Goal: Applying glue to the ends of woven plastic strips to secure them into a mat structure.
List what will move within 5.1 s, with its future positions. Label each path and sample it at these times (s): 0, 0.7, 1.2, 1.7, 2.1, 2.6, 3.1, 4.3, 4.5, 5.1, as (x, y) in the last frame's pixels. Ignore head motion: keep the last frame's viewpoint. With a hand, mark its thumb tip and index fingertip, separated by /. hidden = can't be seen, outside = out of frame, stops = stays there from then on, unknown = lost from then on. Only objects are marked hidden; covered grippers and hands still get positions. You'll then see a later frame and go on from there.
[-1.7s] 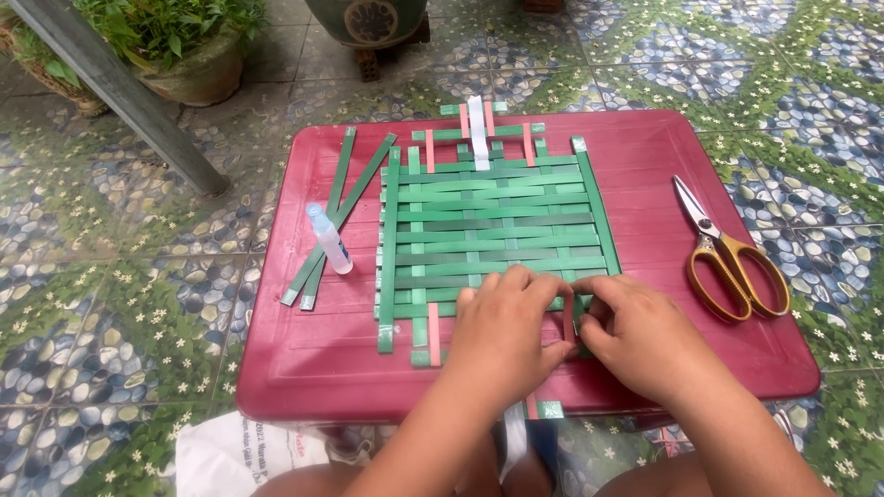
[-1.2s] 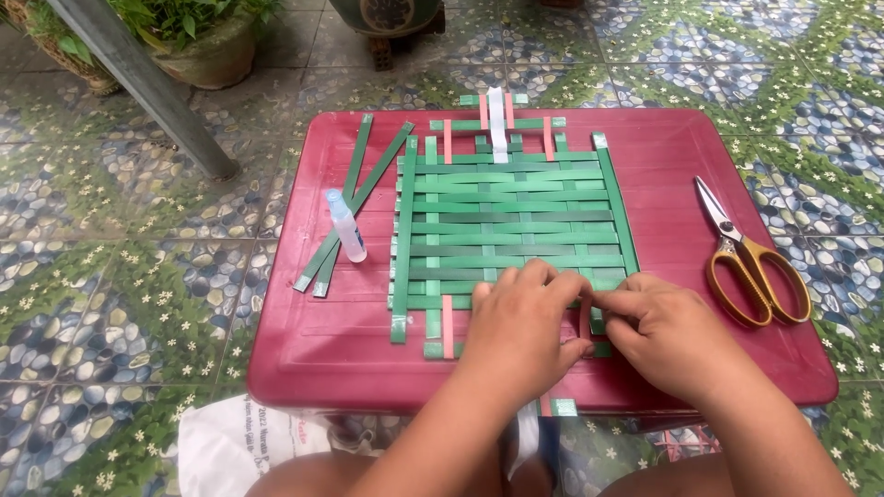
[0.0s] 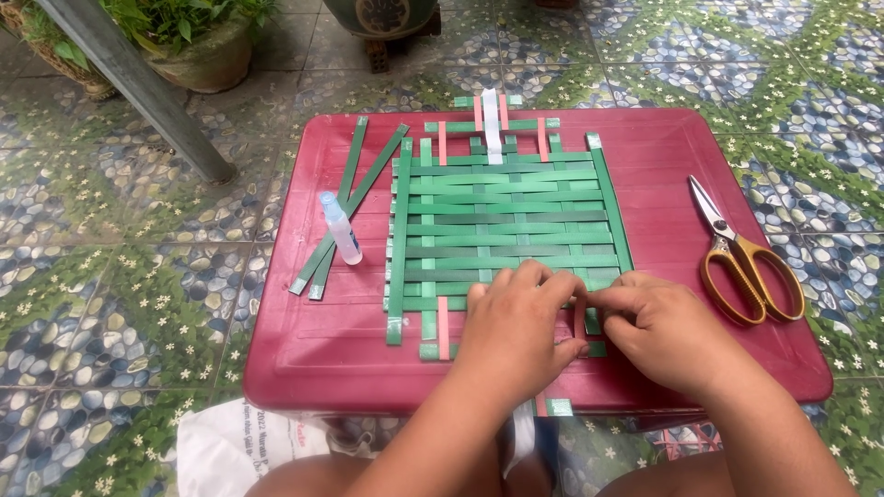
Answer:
left hand: (587, 350)/(575, 304) (586, 349)/(573, 302) (585, 347)/(572, 307) (578, 347)/(575, 297) (576, 322)/(567, 284) (534, 262)/(537, 242) (477, 219)/(483, 196) (472, 239)/(479, 232) stops
right hand: (616, 319)/(577, 305) (612, 310)/(583, 302) (619, 319)/(585, 317) (619, 320)/(580, 309) (630, 278)/(591, 266) (636, 273)/(641, 293) (792, 171)/(744, 197) (674, 236)/(663, 248) (660, 244)/(637, 236) (674, 239)/(652, 245)

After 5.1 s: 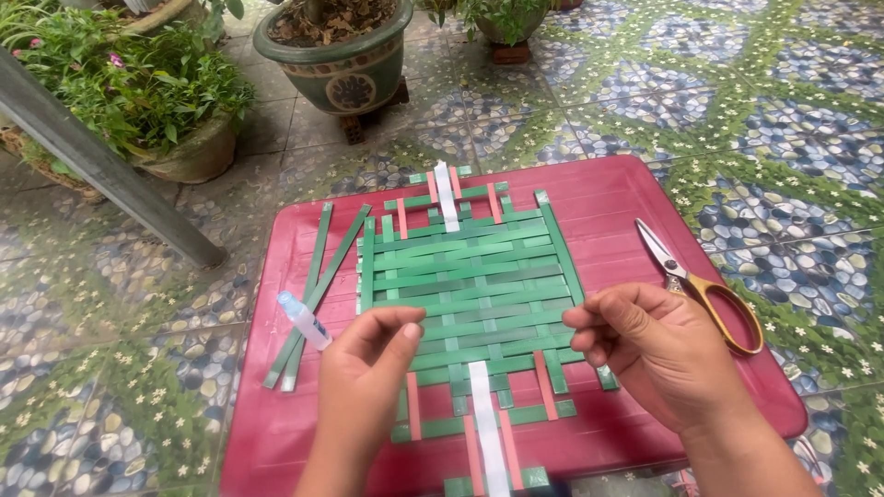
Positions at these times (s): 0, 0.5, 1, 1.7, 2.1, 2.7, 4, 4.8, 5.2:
right hand: (607, 301)/(590, 308) (619, 310)/(627, 324) (620, 322)/(630, 325) (623, 306)/(624, 318) (609, 313)/(595, 298) (607, 312)/(585, 289) (608, 311)/(599, 315) (605, 314)/(593, 310) (615, 317)/(625, 327)

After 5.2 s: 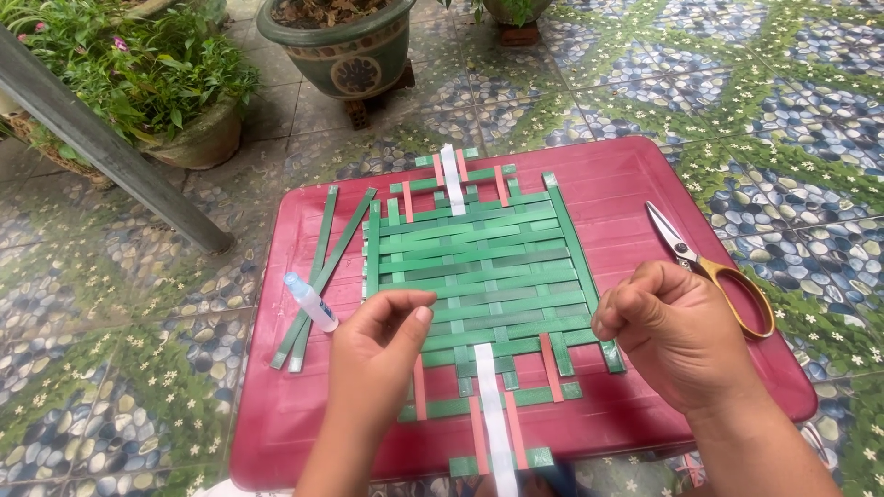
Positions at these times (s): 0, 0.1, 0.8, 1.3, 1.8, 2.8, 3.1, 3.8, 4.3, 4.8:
right hand: (623, 296)/(633, 306) (626, 294)/(632, 306) (632, 276)/(618, 298) (615, 292)/(617, 301) (610, 297)/(613, 295) (619, 297)/(628, 315) (600, 299)/(585, 284) (594, 302)/(587, 289) (604, 286)/(591, 283) (608, 287)/(607, 303)

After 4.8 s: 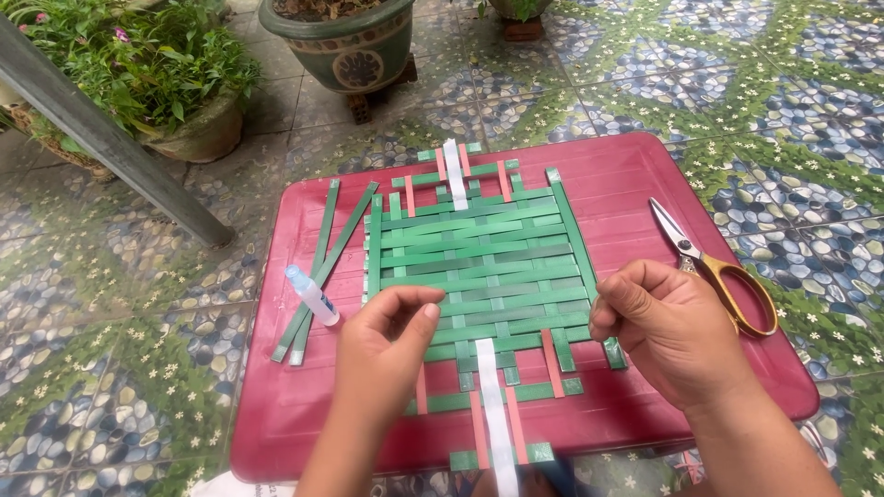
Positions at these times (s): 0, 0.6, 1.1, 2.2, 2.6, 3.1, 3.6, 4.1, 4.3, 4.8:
left hand: (430, 311)/(441, 302) (431, 310)/(442, 302) (431, 311)/(443, 303) (433, 310)/(445, 303) (435, 313)/(446, 304) (434, 311)/(445, 303) (436, 312)/(447, 304) (439, 315)/(449, 304) (475, 334)/(477, 320) (507, 343)/(498, 347)
right hand: (610, 282)/(609, 298) (594, 295)/(588, 297) (608, 278)/(610, 298) (601, 285)/(582, 284) (588, 297)/(586, 302) (565, 428)/(533, 436) (565, 451)/(563, 454) (572, 393)/(511, 368) (579, 372)/(511, 337) (573, 384)/(501, 340)

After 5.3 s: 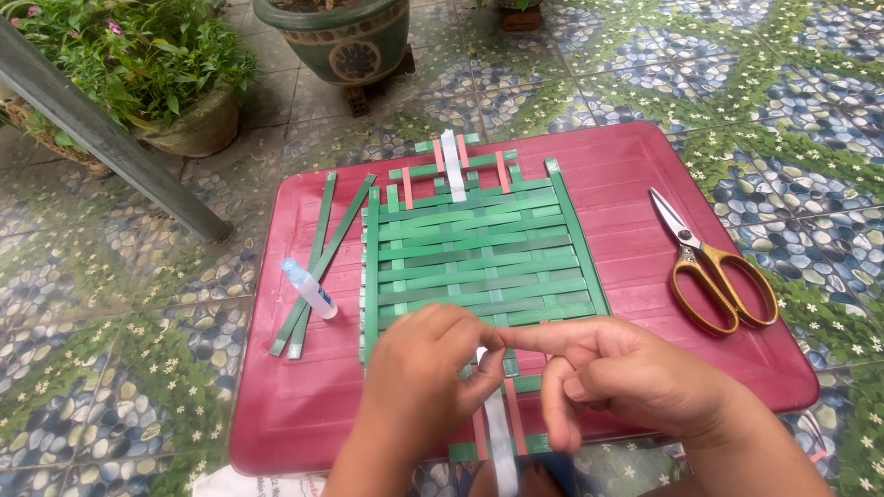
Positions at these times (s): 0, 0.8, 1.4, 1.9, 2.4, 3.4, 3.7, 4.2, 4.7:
left hand: (493, 342)/(488, 349) (478, 346)/(482, 348) (473, 345)/(478, 348) (480, 333)/(480, 347) (473, 339)/(481, 343) (465, 343)/(474, 344) stops
right hand: (562, 394)/(491, 341) (564, 401)/(483, 341) (561, 388)/(484, 340) (561, 385)/(489, 336) (562, 394)/(483, 335) (554, 376)/(476, 336) (557, 370)/(473, 332) (569, 361)/(474, 334) (578, 355)/(473, 332)

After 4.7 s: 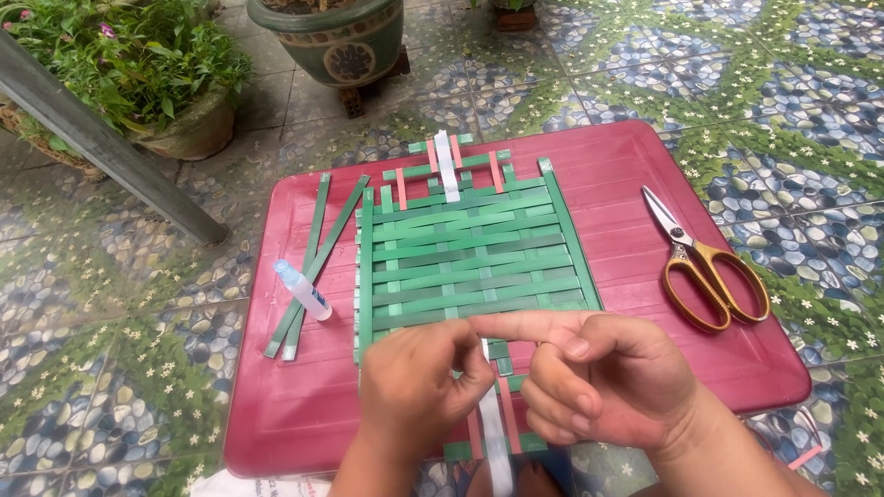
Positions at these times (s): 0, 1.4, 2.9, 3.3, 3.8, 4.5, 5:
left hand: (459, 349)/(465, 352) (454, 345)/(460, 348) (458, 331)/(463, 341) (453, 343)/(459, 342) (442, 340)/(451, 341) (456, 342)/(452, 331) (464, 336)/(461, 333)
right hand: (570, 357)/(466, 335) (559, 361)/(464, 336) (552, 367)/(465, 334) (553, 366)/(464, 339) (558, 355)/(458, 332) (544, 343)/(479, 326) (529, 352)/(518, 339)

